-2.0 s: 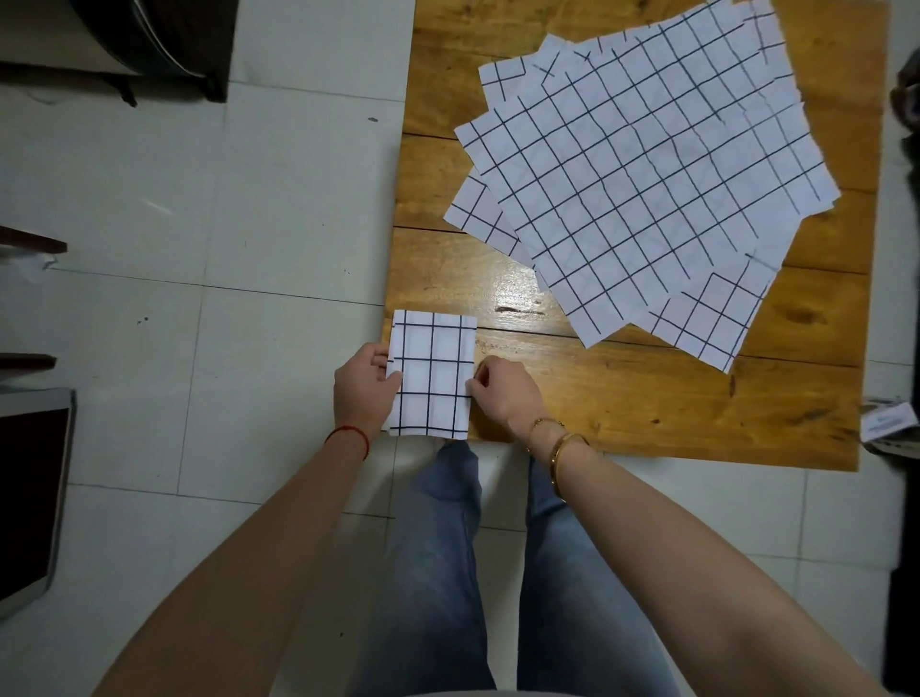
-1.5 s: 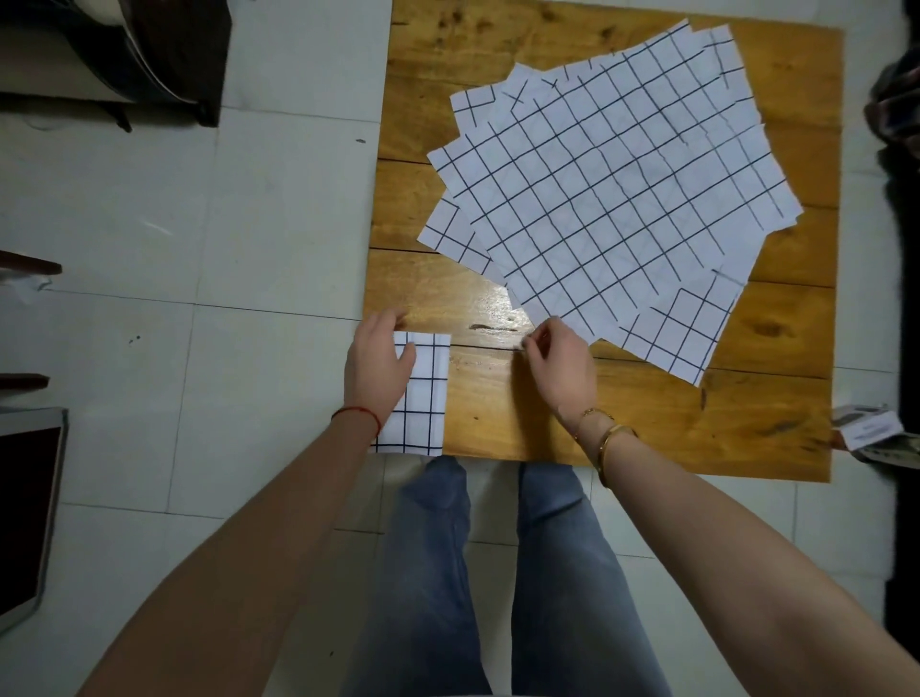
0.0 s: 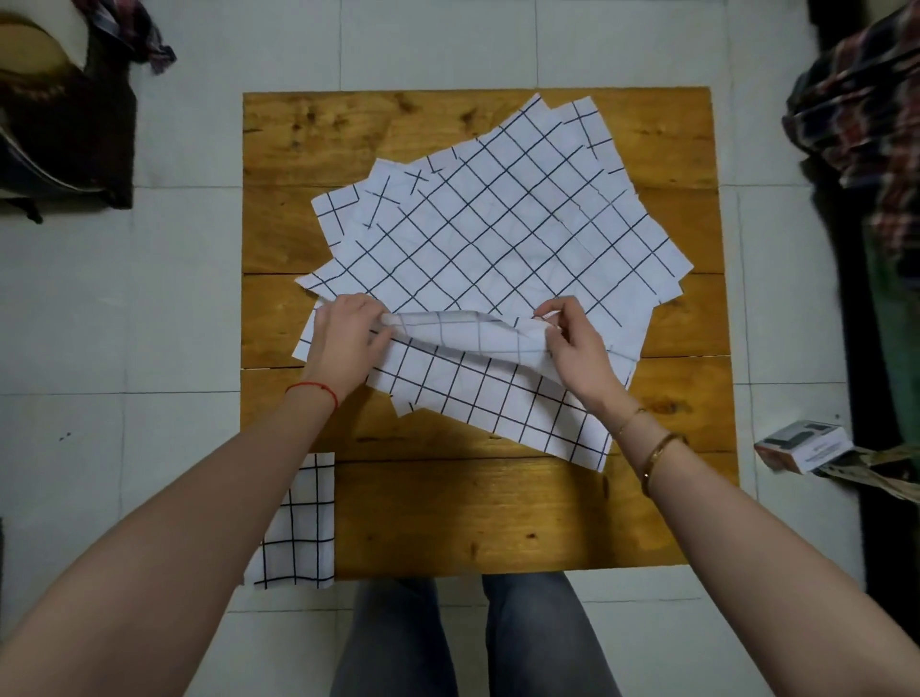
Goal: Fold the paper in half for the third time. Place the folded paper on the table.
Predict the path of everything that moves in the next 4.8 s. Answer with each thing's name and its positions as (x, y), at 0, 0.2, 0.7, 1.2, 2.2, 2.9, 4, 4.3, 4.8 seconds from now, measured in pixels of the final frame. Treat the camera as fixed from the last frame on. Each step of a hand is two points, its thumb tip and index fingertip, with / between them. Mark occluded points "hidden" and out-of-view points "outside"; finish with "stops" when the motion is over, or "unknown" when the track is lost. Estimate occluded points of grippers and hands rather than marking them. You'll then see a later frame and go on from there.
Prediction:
white grid-patterned paper sheet: (496, 251) (499, 253) (576, 246) (719, 185) (803, 499) (575, 363) (535, 303) (525, 307) (514, 318)
left hand: (388, 325)/(385, 320) (399, 296)/(395, 299) (394, 204)/(394, 208) (424, 11)/(401, 11) unknown
right hand: (552, 333)/(539, 317) (557, 328)/(555, 296) (787, 204)/(742, 234) outside outside outside (728, 270)/(705, 259) (683, 336)/(660, 318) (616, 319)/(609, 299)

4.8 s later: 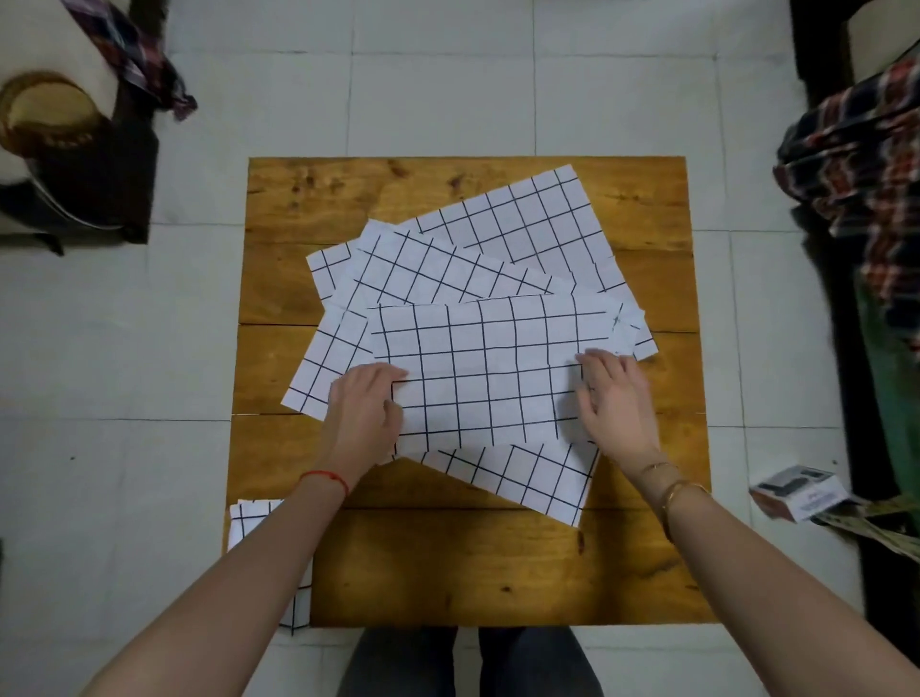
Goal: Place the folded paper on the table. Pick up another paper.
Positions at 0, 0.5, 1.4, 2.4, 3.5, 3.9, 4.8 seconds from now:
white grid-patterned paper sheet: (492, 374) (490, 370) (490, 370) (490, 370) (480, 379) (456, 386) (499, 385)
left hand: (387, 400)/(402, 376) (427, 354)/(418, 313) (393, 355)/(387, 310) (391, 353)/(370, 331) (379, 373)/(361, 390) (391, 368)/(371, 376) (475, 395)/(482, 366)
right hand: (586, 381)/(582, 359) (488, 337)/(495, 298) (415, 340)/(413, 309) (547, 330)/(550, 293) (486, 393)/(492, 343) (453, 407)/(456, 357) (561, 375)/(557, 388)

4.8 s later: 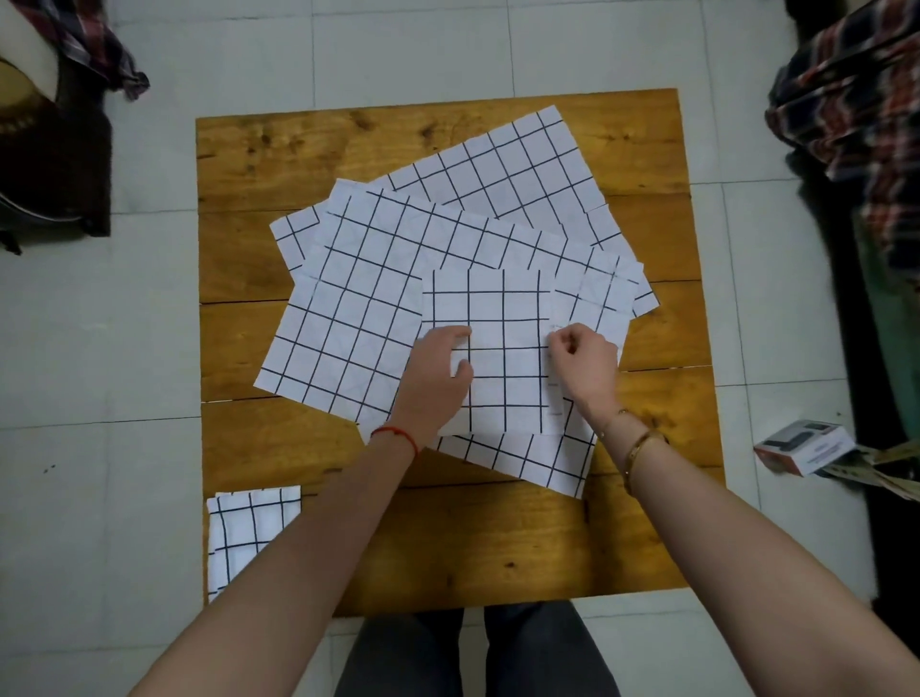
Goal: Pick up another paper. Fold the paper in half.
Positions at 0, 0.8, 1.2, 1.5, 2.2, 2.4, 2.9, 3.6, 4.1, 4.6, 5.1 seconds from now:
white grid-patterned paper sheet: (490, 351) (490, 353) (490, 353) (490, 353) (490, 353) (490, 353) (489, 351) (487, 352) (488, 344) (493, 348) (481, 367)
left hand: (463, 360)/(469, 329) (441, 338)/(431, 277) (442, 337)/(432, 275) (441, 339)/(433, 289) (423, 461)/(427, 411) (426, 468)/(431, 429) (429, 374)/(416, 364) (429, 365)/(415, 352) (419, 343)/(412, 347) (418, 342)/(408, 329) (416, 379)/(400, 335)
right hand: (556, 333)/(553, 348) (462, 316)/(455, 273) (540, 312)/(549, 274) (488, 317)/(480, 278) (478, 320)/(471, 280) (479, 318)/(473, 279) (552, 353)/(570, 355) (545, 341)/(552, 353) (562, 320)/(572, 324) (570, 309)/(578, 310) (545, 349)/(552, 332)

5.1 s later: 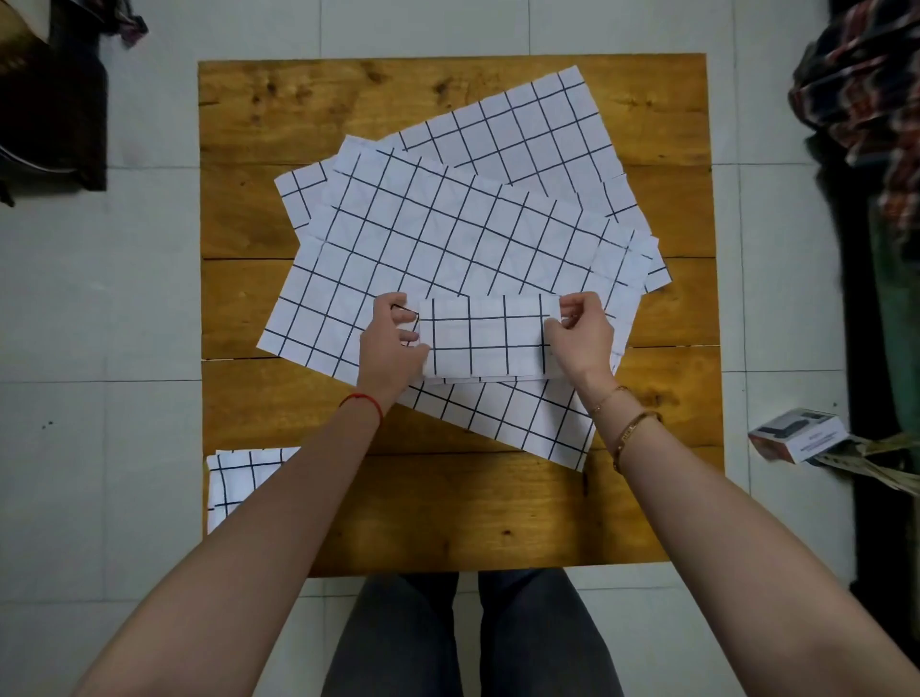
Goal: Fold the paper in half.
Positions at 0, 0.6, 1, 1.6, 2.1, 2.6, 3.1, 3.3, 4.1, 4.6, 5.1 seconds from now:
white grid-patterned paper sheet: (487, 338) (490, 338) (490, 338) (490, 338) (490, 338) (488, 339) (490, 339) (480, 341) (371, 489) (348, 503) (352, 509)
left hand: (422, 346)/(407, 300) (433, 353)/(432, 305) (428, 360)/(434, 308) (430, 393)/(435, 376) (425, 403)/(436, 377) (434, 370)/(408, 369) (440, 366)/(427, 362) (426, 358)/(409, 351) (318, 443)/(328, 428) (297, 451)/(310, 439) (262, 409)/(272, 385)
right hand: (553, 321)/(562, 304) (457, 345)/(451, 306) (524, 343)/(530, 304) (474, 397)/(468, 358) (544, 409)/(540, 375) (520, 296)/(519, 290) (520, 299)/(512, 292) (513, 321)/(511, 314) (408, 498)/(416, 502) (380, 516)/(386, 522) (377, 431)/(389, 429)

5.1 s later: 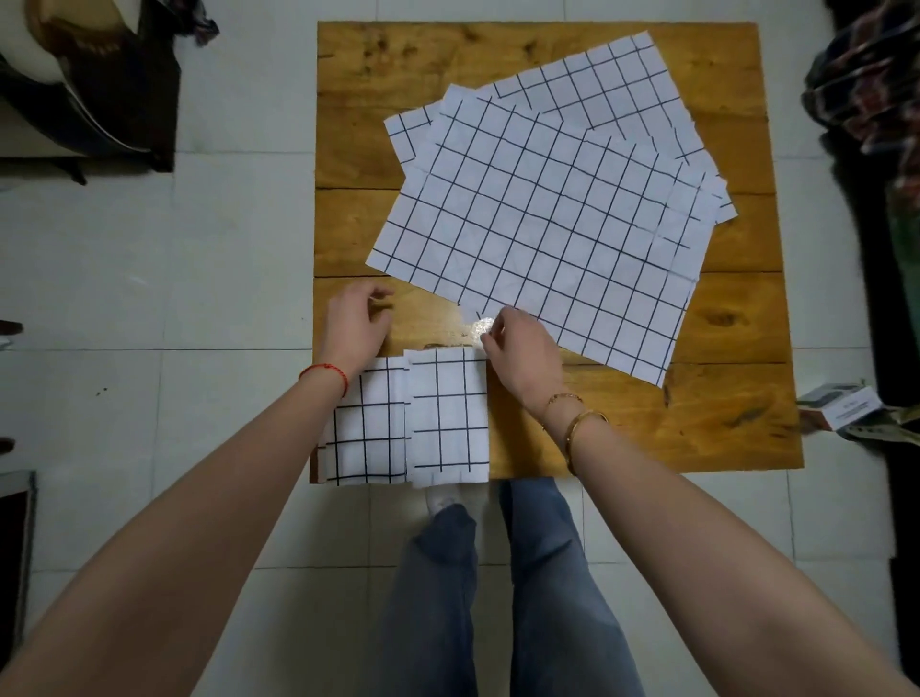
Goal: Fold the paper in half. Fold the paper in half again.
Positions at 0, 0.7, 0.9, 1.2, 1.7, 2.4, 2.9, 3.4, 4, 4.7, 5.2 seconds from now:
white grid-patterned paper sheet: (546, 230) (546, 230) (551, 232) (564, 225) (641, 228) (785, 70) outside outside outside (678, 192) (614, 179)
left hand: (384, 308)/(391, 290) (373, 256)/(389, 232) (382, 267)/(395, 240) (416, 229)/(416, 230) (553, 148)/(537, 148) outside unknown
right hand: (488, 330)/(496, 331) (431, 275)/(430, 254) (438, 263)/(434, 260) (460, 246)/(470, 240) (565, 141)/(579, 154) unknown

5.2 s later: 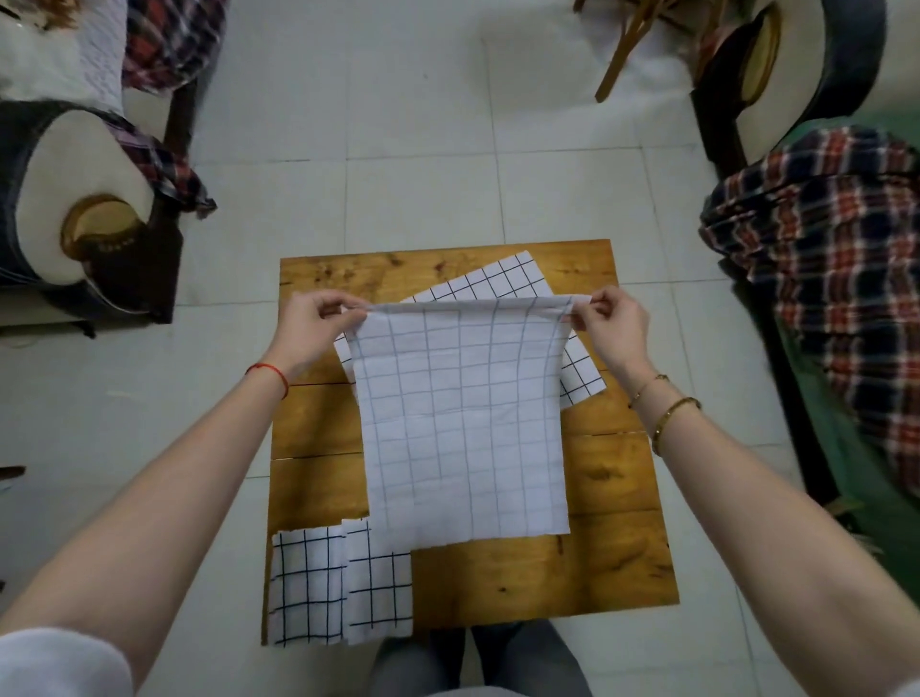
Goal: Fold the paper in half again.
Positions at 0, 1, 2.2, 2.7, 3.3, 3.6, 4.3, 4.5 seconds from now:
left hand: (364, 312)/(370, 304) (394, 492)/(409, 483) (383, 377)/(381, 380) (412, 385)/(393, 364) (402, 402)/(401, 368) stops
right hand: (582, 308)/(585, 314) (566, 432)/(559, 441) (546, 353)/(549, 360) (534, 359)/(555, 350) (434, 397)/(428, 367) (430, 392)/(425, 361) (493, 379)/(498, 350) (529, 368)/(538, 342)

